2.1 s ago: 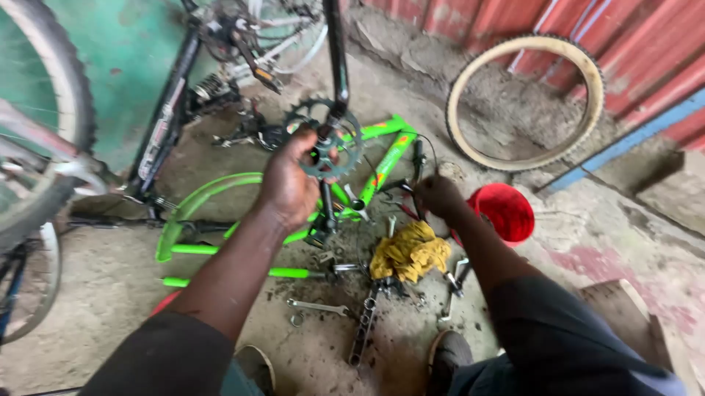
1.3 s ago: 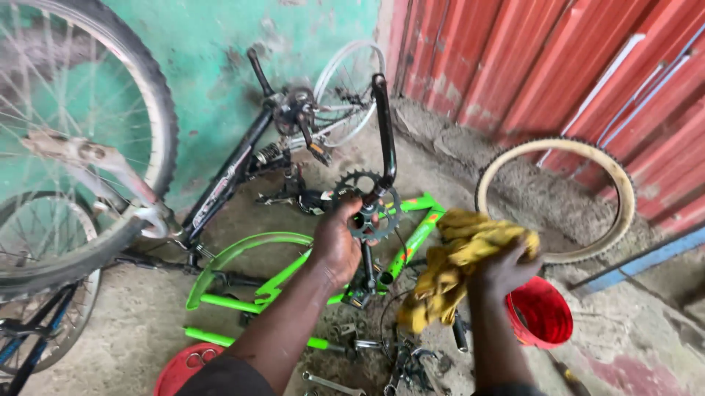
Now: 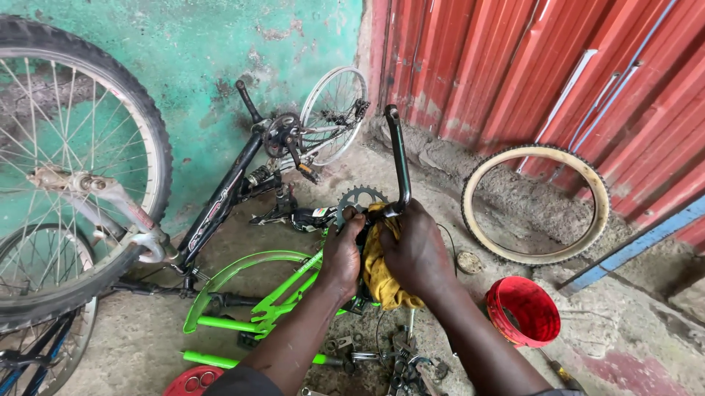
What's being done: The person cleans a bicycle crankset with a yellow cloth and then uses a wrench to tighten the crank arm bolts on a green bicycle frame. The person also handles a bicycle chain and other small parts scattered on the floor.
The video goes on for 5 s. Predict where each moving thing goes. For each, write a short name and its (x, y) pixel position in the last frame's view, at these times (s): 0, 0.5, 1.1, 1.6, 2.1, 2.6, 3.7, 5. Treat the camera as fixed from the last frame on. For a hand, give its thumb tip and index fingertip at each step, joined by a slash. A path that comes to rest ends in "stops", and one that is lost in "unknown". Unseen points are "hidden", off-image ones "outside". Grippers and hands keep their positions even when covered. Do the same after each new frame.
black crankset with chainring: (369, 211) (361, 205) (368, 217) (371, 223) (368, 222) (385, 243) (355, 300) (331, 314)
yellow cloth: (383, 270) (391, 319) (411, 299) (401, 303) (404, 307) (423, 300) (452, 273) (452, 273)
left hand: (359, 214)/(353, 217) (352, 210)/(349, 211) (359, 213)/(356, 215) (357, 212)/(370, 207) (365, 223)/(360, 216) (378, 242)/(374, 242) (351, 302)/(348, 298) (325, 316)/(323, 308)
right hand: (387, 232)/(388, 222) (370, 260)/(353, 241) (386, 233)/(388, 250) (388, 237)/(399, 255) (384, 238)/(397, 256) (403, 253)/(407, 267) (413, 346)/(411, 347) (427, 319)/(428, 317)

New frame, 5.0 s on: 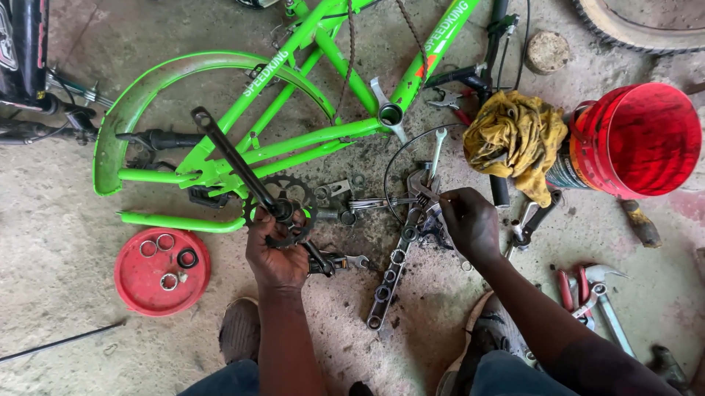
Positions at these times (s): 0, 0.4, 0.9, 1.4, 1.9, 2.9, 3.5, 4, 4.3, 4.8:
black crankset with chainring: (281, 211) (278, 212) (282, 215) (289, 213) (319, 209) (334, 213) (318, 221) (319, 224) (314, 217) (295, 213)
yellow cloth: (514, 141) (514, 141) (514, 141) (514, 141) (514, 141) (514, 141) (506, 125) (657, 95) (577, 115) (505, 122)
left hand: (269, 217)/(267, 200) (258, 218)/(262, 198) (265, 221)/(267, 199) (271, 220)/(274, 199) (298, 212)/(308, 206) (312, 210)/(322, 206) (291, 223)/(300, 208) (294, 223)/(300, 209) (289, 223)/(297, 207) (267, 218)/(277, 216)
right hand: (443, 201)/(444, 199) (437, 205)/(437, 202) (369, 246)/(358, 233) (440, 175)/(441, 183) (498, 208)/(493, 203) (541, 212)/(543, 206) (530, 133)/(546, 122) outside (611, 136)/(633, 128) (462, 192)/(460, 197)

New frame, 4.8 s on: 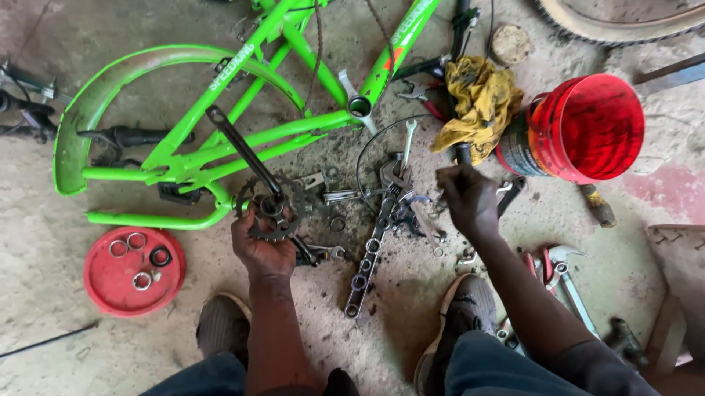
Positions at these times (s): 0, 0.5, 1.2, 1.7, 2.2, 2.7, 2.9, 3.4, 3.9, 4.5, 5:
black crankset with chainring: (272, 205) (259, 210) (220, 207) (213, 214) (277, 227) (288, 233) (292, 230) (280, 214) (282, 214) (302, 219) (373, 256)
left hand: (244, 210)/(254, 208) (231, 211)/(245, 212) (185, 217)/(197, 212) (173, 224)/(193, 214) (250, 231)/(264, 214) (274, 233)/(285, 225) (281, 229)/(295, 220) (265, 218)/(279, 201) (269, 217)/(279, 198) (288, 228)/(291, 206) (368, 245)/(372, 250)
right hand: (437, 177)/(435, 181) (380, 263)/(380, 259) (368, 285)/(359, 268) (370, 290)/(365, 285) (366, 288)/(365, 281) (387, 242)/(393, 236) (360, 292)/(354, 280) (384, 246)/(387, 235) (404, 239)/(427, 207) (417, 222)/(427, 204) (391, 280)/(418, 255)

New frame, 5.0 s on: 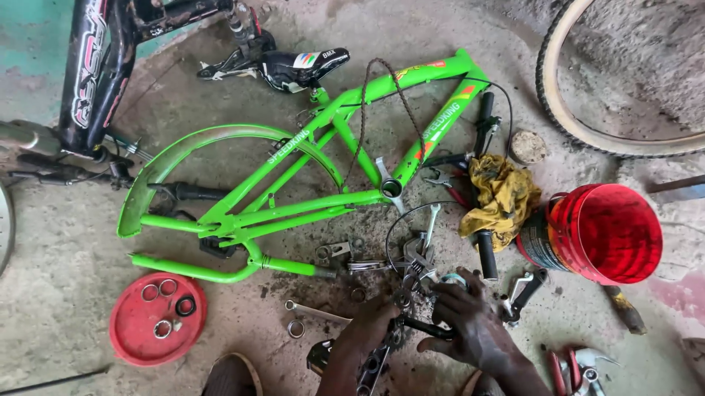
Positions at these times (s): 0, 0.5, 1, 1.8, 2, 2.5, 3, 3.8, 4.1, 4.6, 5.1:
black crankset with chainring: (397, 323) (347, 304) (335, 294) (333, 292) (333, 294) (327, 291) (310, 317) stops
yellow cloth: (501, 198) (501, 198) (501, 198) (501, 198) (501, 198) (501, 198) (501, 198) (499, 198) (679, 245) outside outside
small metal washer ring: (358, 243) (358, 243) (371, 244) (392, 245) (404, 239) (406, 241) (376, 275) (398, 283) (334, 241) (330, 231) (320, 204)
left hand: (393, 311)/(396, 317) (329, 299)/(338, 296) (312, 311)/(321, 303) (319, 305)/(321, 302) (314, 299)/(319, 303) (314, 294)/(300, 300) (351, 275)/(379, 282) (389, 280)/(403, 282) (360, 228)/(395, 240) unknown
right hand: (414, 350)/(442, 327) (442, 256)/(434, 259) (370, 252)/(354, 235) (400, 247)/(395, 251) (413, 243)/(406, 244) (414, 247)/(409, 247) (381, 298)/(382, 295) (510, 182)/(510, 178) outside unknown

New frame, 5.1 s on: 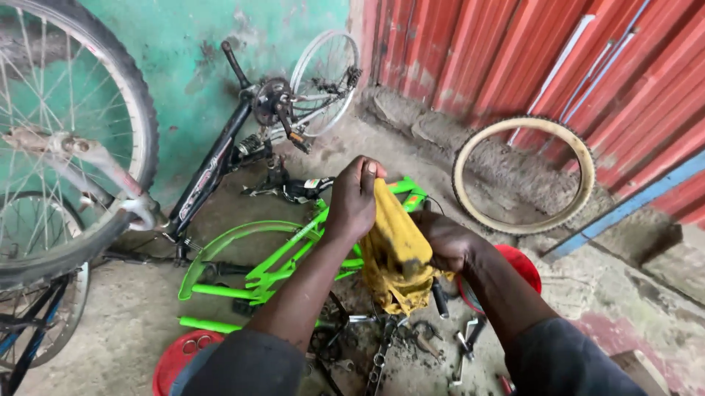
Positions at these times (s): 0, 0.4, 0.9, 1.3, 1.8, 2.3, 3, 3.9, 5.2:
yellow cloth: (397, 251) (399, 243) (402, 245) (403, 251) (384, 254) (392, 245) (427, 248) (406, 251) (395, 248)
small metal washer ring: (370, 195) (375, 175) (378, 179) (372, 187) (339, 163) (382, 163) (399, 179) (387, 172) (390, 165)
left hand: (369, 165)/(383, 175) (368, 168)/(387, 156) (378, 178)/(377, 178) (371, 185)/(371, 191) (334, 161)/(334, 169) (372, 177)/(376, 174) (389, 175)/(399, 171) (378, 171)/(382, 163) (380, 165)/(386, 155)
right hand: (414, 194)/(406, 209) (404, 186)/(399, 191) (389, 195)/(385, 187) (390, 185)/(379, 197) (363, 221)/(358, 220) (385, 179)/(379, 171) (417, 163)/(412, 192) (425, 179)/(401, 181) (428, 179)/(419, 192)

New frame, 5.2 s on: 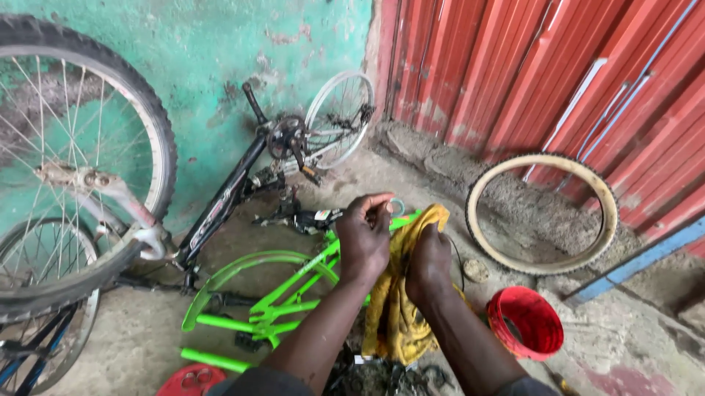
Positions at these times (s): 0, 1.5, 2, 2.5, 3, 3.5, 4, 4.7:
yellow cloth: (399, 288) (439, 276) (408, 291) (390, 287) (394, 291) (401, 306) stops
small metal washer ring: (395, 207) (310, 176) (331, 188) (351, 200) (371, 212) (377, 231) (364, 219) (380, 234)
left hand: (386, 206)/(391, 197) (308, 181)/(305, 178) (381, 223)/(386, 228) (361, 203)/(360, 200) (364, 211)/(366, 212) (371, 234)/(373, 233) (359, 218)/(363, 209) (375, 234)/(382, 239)
right hand: (433, 220)/(425, 231) (527, 195)/(504, 198) (384, 223)/(386, 223) (404, 220)/(392, 237) (390, 247)/(387, 246) (388, 233)/(382, 242) (394, 235)/(390, 247) (392, 236)/(382, 241)

